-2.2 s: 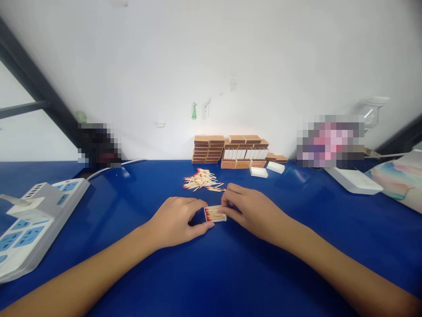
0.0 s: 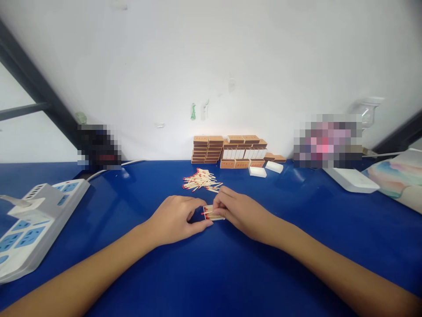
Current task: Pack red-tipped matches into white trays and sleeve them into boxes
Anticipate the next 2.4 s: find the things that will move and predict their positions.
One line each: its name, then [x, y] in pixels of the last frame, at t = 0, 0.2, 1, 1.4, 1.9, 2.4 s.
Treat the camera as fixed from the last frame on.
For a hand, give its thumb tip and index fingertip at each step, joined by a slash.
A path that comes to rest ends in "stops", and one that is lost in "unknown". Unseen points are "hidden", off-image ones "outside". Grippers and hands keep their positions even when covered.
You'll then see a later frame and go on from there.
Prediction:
right hand: [219, 208]/[218, 213] [218, 209]/[220, 214] [221, 199]/[223, 203] [229, 183]/[229, 185] [223, 187]/[224, 188] [213, 189]/[216, 190]

